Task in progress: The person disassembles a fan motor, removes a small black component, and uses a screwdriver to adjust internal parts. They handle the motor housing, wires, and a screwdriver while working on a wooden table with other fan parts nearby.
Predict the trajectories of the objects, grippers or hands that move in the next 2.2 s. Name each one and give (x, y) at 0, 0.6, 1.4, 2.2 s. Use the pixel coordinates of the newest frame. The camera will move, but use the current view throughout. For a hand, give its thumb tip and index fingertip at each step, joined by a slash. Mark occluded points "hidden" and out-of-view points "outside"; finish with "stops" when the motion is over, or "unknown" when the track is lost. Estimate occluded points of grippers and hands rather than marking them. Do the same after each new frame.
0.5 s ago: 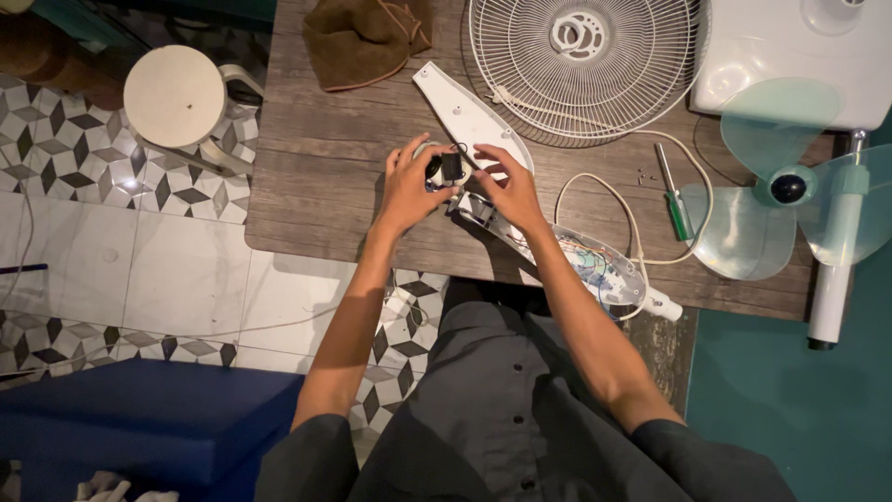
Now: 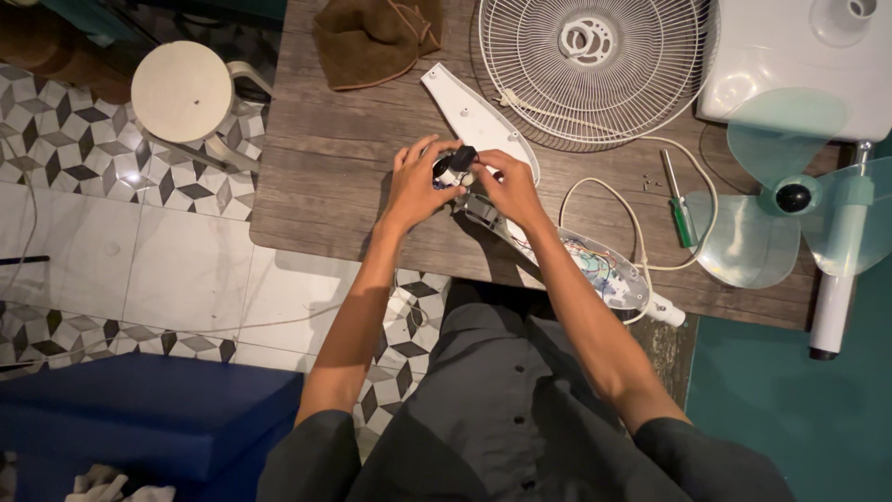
right hand: (477, 168)/(472, 159) (457, 185)/(467, 169) (467, 180)/(467, 167) (465, 180)/(468, 165)

